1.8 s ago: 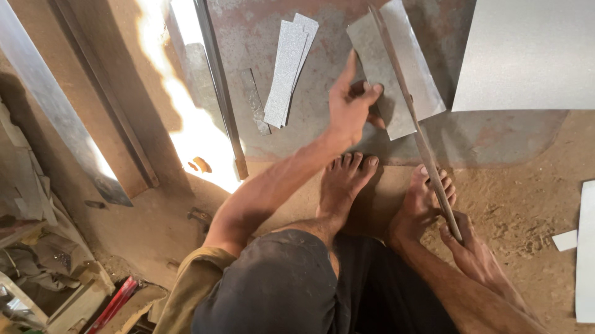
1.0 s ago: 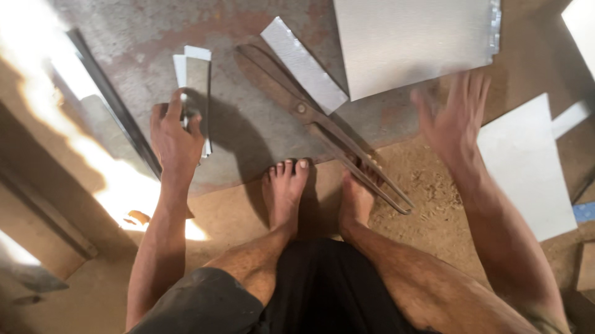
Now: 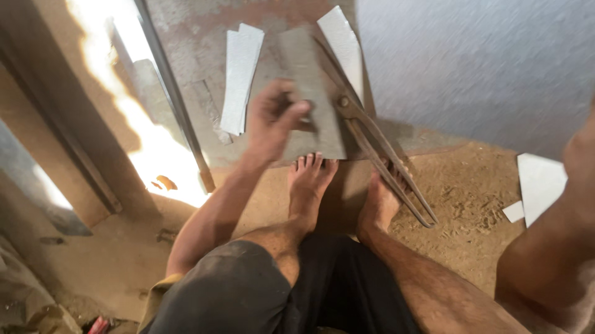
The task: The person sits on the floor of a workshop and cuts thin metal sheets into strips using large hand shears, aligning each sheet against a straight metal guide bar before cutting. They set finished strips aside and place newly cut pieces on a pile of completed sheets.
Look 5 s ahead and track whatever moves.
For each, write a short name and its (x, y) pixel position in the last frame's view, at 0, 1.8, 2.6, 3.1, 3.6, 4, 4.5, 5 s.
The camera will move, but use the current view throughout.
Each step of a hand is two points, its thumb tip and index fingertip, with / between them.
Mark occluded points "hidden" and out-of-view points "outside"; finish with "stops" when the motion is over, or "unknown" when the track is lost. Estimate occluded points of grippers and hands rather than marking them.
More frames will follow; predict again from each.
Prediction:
large rusty hand shears: (348, 106) (354, 102) (353, 106) (358, 100) (358, 100) (361, 111) (333, 108) (354, 193)
dull grey metal guide strip: (311, 91) hidden (324, 41) (319, 40) (320, 53) (329, 78) (244, 77) (241, 66)
metal sheet with crimped edge: (479, 70) hidden (410, 1) (391, 12) (403, 28) (405, 40) (403, 40) (397, 41)
cut silver metal strip: hidden hidden hidden hidden hidden hidden (239, 73) (219, 84)
right hand: (545, 100)/(576, 83) (406, 202)/(427, 191) (407, 213)/(408, 204) (404, 202)/(409, 203) (405, 203)/(409, 202) (407, 203)/(411, 202) (403, 178)/(425, 173) (430, 26)/(469, 7)

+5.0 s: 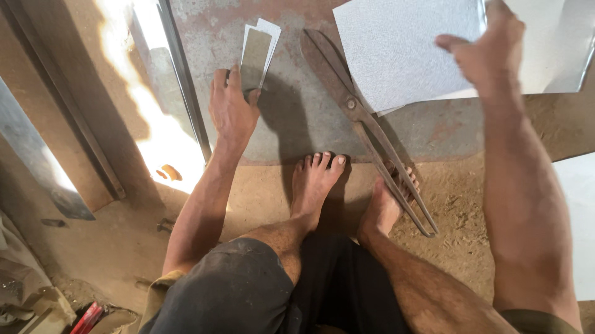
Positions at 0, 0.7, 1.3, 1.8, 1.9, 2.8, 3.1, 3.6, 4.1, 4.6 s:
large rusty hand shears: (353, 108) (353, 108) (353, 108) (368, 107) (379, 104) (376, 108) (376, 108) (373, 109) (369, 114) (380, 175)
dull grey metal guide strip: (255, 63) (325, 109) (323, 107) (327, 86) (328, 82) (336, 40) (333, 41) (333, 57) (337, 85) (259, 67)
metal sheet with crimped edge: (411, 48) (383, 92) (379, 83) (388, 62) (390, 57) (407, 13) (399, 18) (400, 37) (402, 52) (396, 51)
left hand: (254, 96)/(236, 68) (321, 119)/(303, 86) (324, 119)/(296, 82) unknown
right hand: (445, 36)/(485, 20) (391, 119)/(431, 82) (350, 160)/(338, 137) (407, 219)/(422, 214) (410, 220)/(420, 220) (412, 220)/(414, 217) (408, 213)/(412, 219) (410, 214)/(413, 215) (407, 212)/(415, 213) (420, 96)/(460, 66)

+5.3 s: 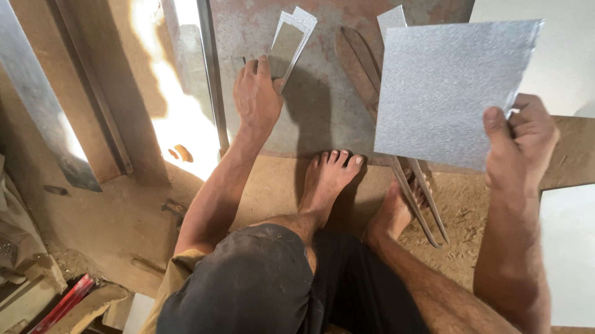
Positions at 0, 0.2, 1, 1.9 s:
large rusty hand shears: (406, 172) (406, 172) (406, 172) (385, 111)
dull grey metal guide strip: (284, 52) (290, 55) (353, 111) (341, 51)
metal sheet with crimped edge: (451, 93) (430, 101) (397, 102) (397, 37)
left hand: (278, 82)/(263, 58) (287, 83)/(285, 72) (347, 123)/(328, 83) (332, 56)/(307, 17)
right hand: (492, 105)/(495, 110) (467, 114)/(469, 120) (370, 165)/(360, 135) (413, 208)/(439, 196)

